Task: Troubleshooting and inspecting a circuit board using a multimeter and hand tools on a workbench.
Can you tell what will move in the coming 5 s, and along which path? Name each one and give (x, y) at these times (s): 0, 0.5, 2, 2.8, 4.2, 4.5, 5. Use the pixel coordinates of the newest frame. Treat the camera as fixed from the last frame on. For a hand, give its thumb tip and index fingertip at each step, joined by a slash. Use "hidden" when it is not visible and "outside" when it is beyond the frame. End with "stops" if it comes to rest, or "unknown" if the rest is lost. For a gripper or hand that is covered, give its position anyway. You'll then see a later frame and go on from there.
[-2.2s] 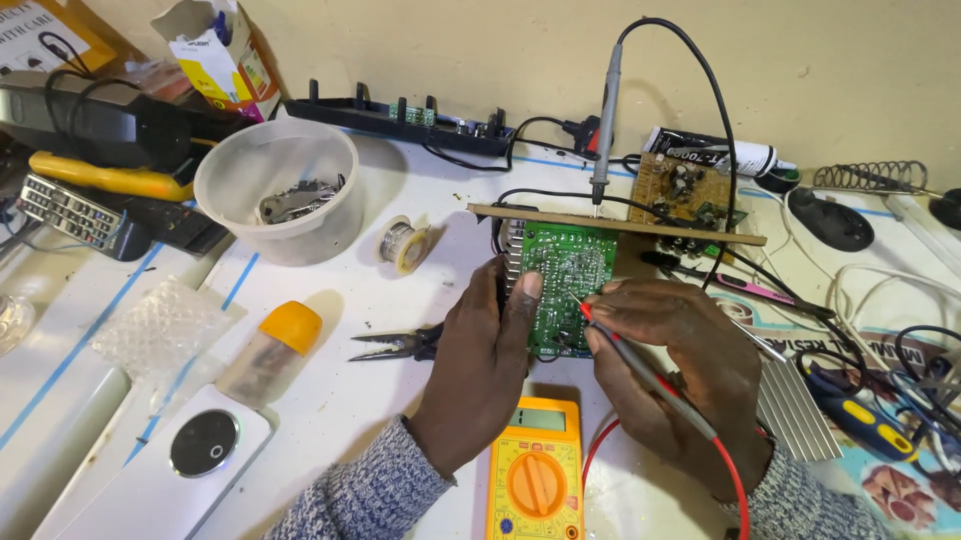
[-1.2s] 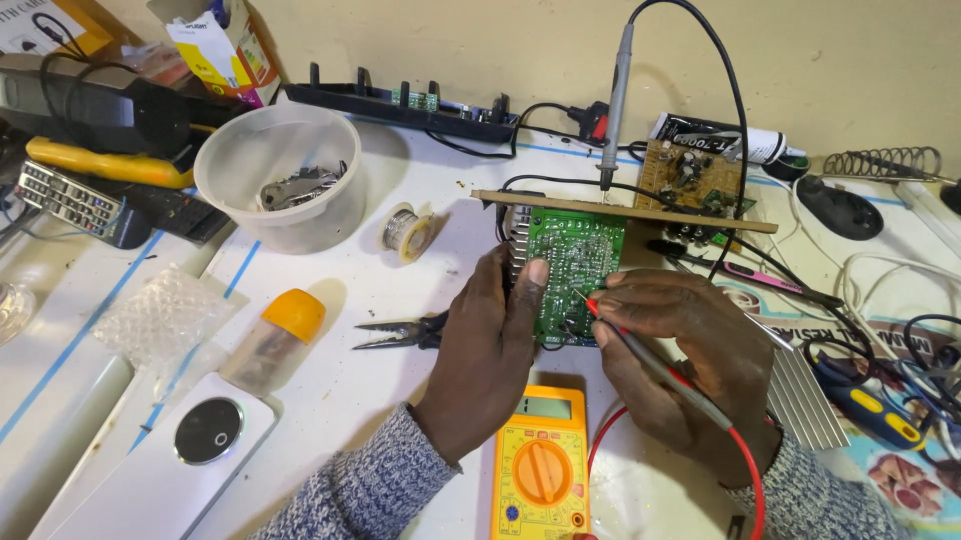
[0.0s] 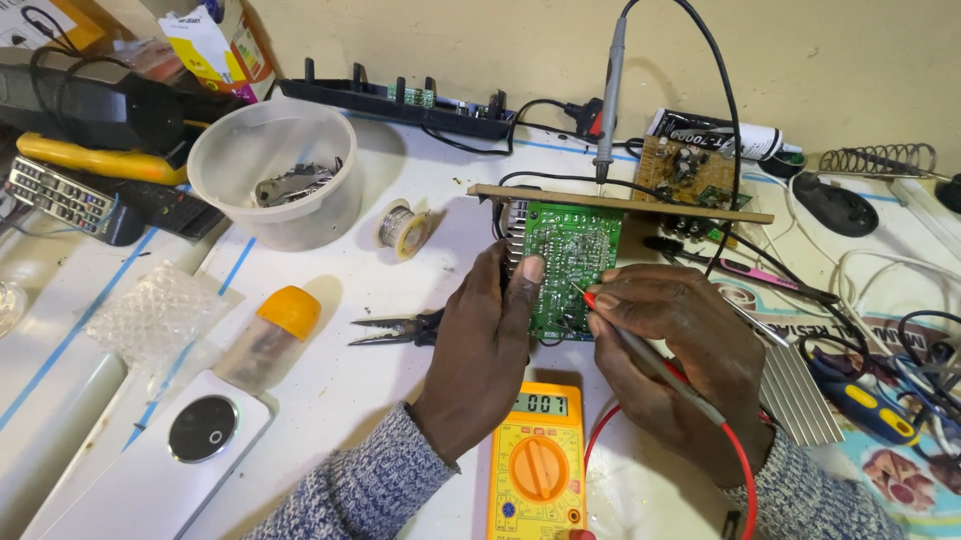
left hand: (533, 265)/(537, 278) (523, 262)/(536, 282) (524, 259)/(530, 291) stops
right hand: (592, 322)/(602, 309) (591, 321)/(603, 309) (591, 324)/(596, 306) (589, 329)/(598, 312) (590, 330)/(597, 309) (588, 331)/(597, 316) (586, 339)/(590, 325)

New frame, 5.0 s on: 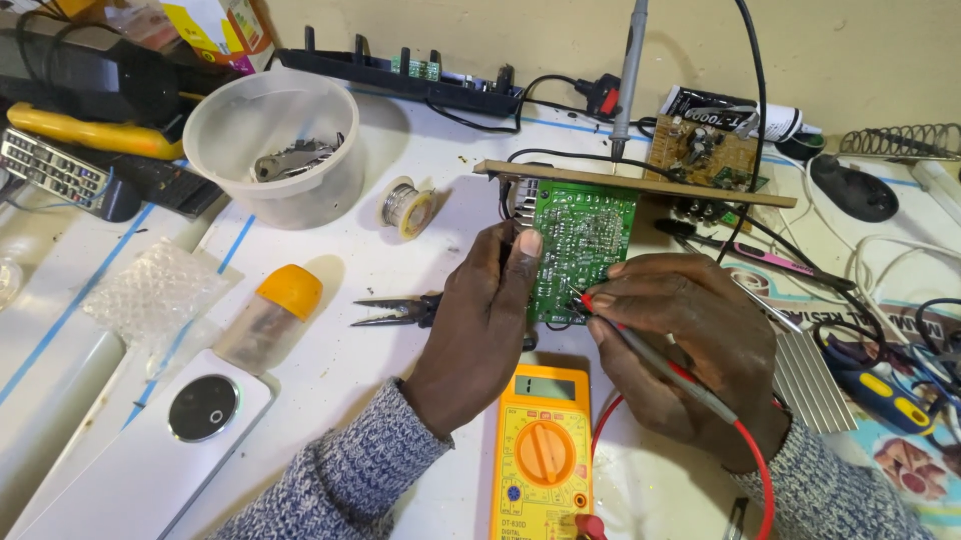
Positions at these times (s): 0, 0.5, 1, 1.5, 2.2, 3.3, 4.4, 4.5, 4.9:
red-lead multimeter probe: (659, 359) (656, 359) (684, 338) (676, 346) (667, 349) (687, 327) (679, 333) (677, 335) (667, 347)
left hand: (532, 238)/(532, 275) (533, 238)/(538, 268) (533, 238)/(533, 274) (532, 240)/(537, 270) (533, 240)/(537, 271) (535, 240)/(541, 268) (535, 240)/(545, 257) stops
right hand: (597, 321)/(602, 307) (592, 325)/(595, 308) (608, 313)/(615, 293) (598, 323)/(608, 311) (588, 327)/(602, 321) (616, 292)/(629, 286) (613, 303)/(625, 294) (610, 304)/(625, 295) (606, 305)/(621, 303)

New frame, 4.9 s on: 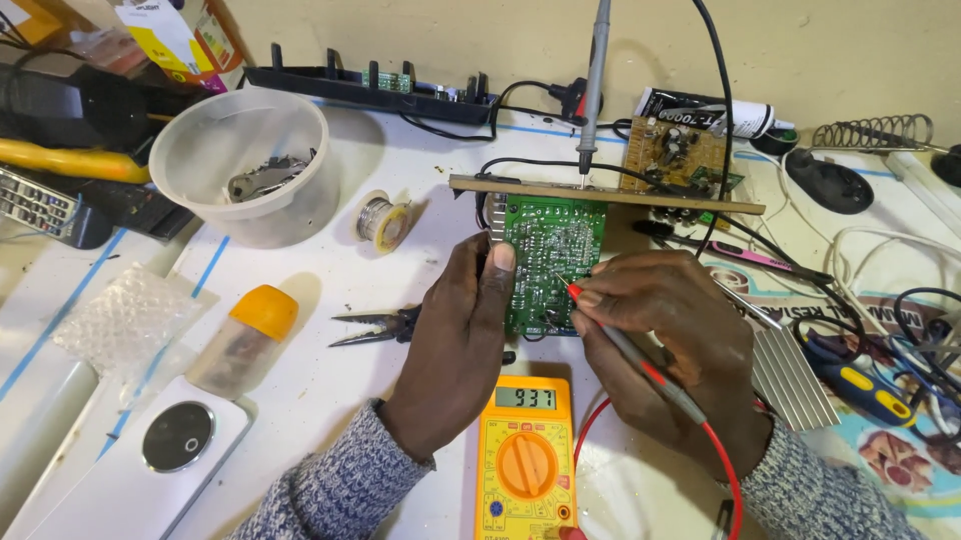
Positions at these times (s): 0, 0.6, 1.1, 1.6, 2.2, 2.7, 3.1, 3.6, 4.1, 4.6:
green circuit board with attached panel: (559, 239) (560, 242) (560, 252) (581, 254) (581, 254) (581, 254) (581, 254) (582, 254) (552, 223) (530, 212)
red-lead multimeter probe: (637, 355) (738, 209) (679, 142) (661, 410) outside (684, 383) (659, 388) (655, 387) (633, 326) (638, 175)
black-lead multimeter probe: (595, 85) (595, 85) (667, 1) (566, 321) (534, 363) (514, 330) (524, 330) (516, 321) (473, 249) (458, 275)
left hand: (502, 252)/(519, 270) (502, 257)/(496, 278) (512, 274)/(500, 271) (597, 382)/(563, 312) (554, 355)/(584, 323) (544, 334)/(540, 314) (561, 333)/(563, 307) (551, 326)/(550, 301) (503, 255)/(503, 242) (507, 275)/(466, 272)
right hand: (575, 315)/(589, 313) (665, 160)/(654, 151) (586, 95)/(604, 157) (614, 351)/(627, 347) (802, 378)/(718, 361) (632, 346)/(643, 329) (612, 354)/(634, 332) (610, 355)/(624, 329) (581, 303)/(584, 288) (578, 210)/(581, 204)

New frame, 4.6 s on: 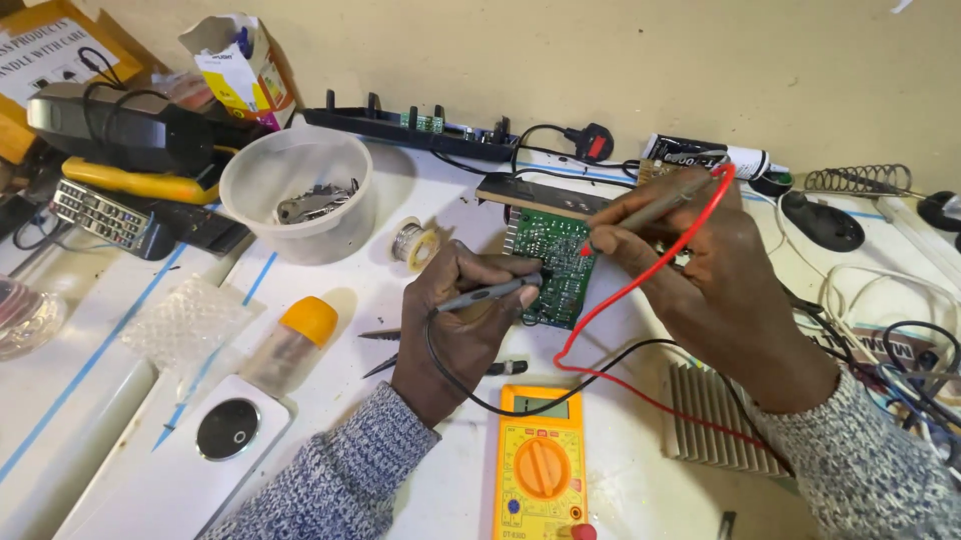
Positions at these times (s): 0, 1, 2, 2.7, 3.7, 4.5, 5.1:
red-lead multimeter probe: (649, 212) (632, 229) (626, 222) (627, 225) (651, 231) (637, 233) (637, 235)
left hand: (534, 292)/(499, 289) (530, 292)/(498, 287) (523, 286)/(540, 275) stops
right hand: (597, 239)/(600, 234) (583, 251)/(593, 237) (577, 245)/(594, 238) (577, 245)/(593, 240) (600, 251)/(609, 235) (589, 249)/(604, 247) (587, 251)/(601, 248)

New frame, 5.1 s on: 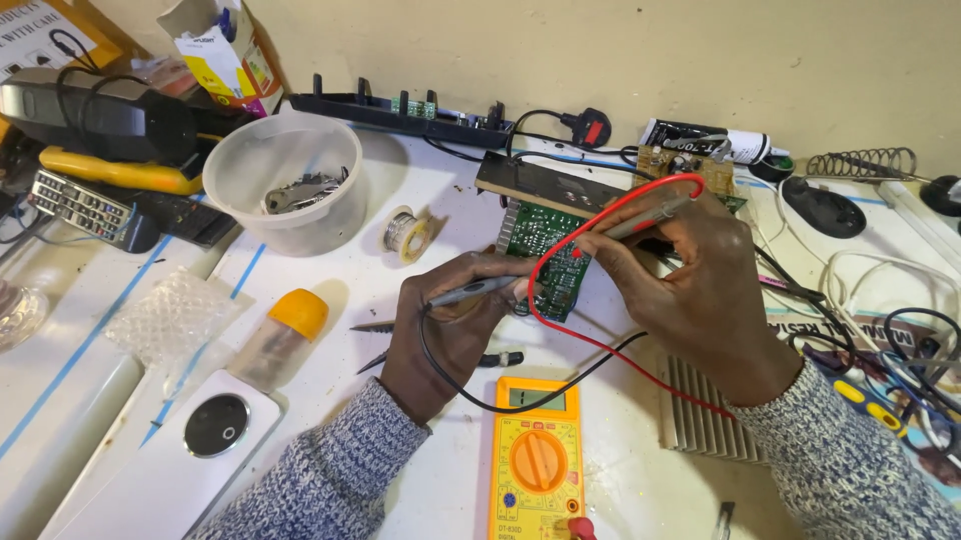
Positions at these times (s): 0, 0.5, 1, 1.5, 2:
green circuit board with attached panel: (550, 231) (548, 231) (554, 228) (562, 225) (569, 225)
red-lead multimeter probe: (637, 222) (635, 222) (690, 225) (635, 324) (637, 314)
black-lead multimeter probe: (478, 288) (475, 287) (479, 286) (485, 284) (501, 281)
left hand: (521, 281)/(537, 269) (520, 281)/(537, 269) (523, 280)/(535, 266) (532, 276)/(539, 260) (547, 274)/(551, 255)
right hand: (584, 239)/(599, 236) (581, 238)/(598, 233) (613, 239)/(621, 228) (600, 297)/(622, 293) (600, 288)/(624, 290)

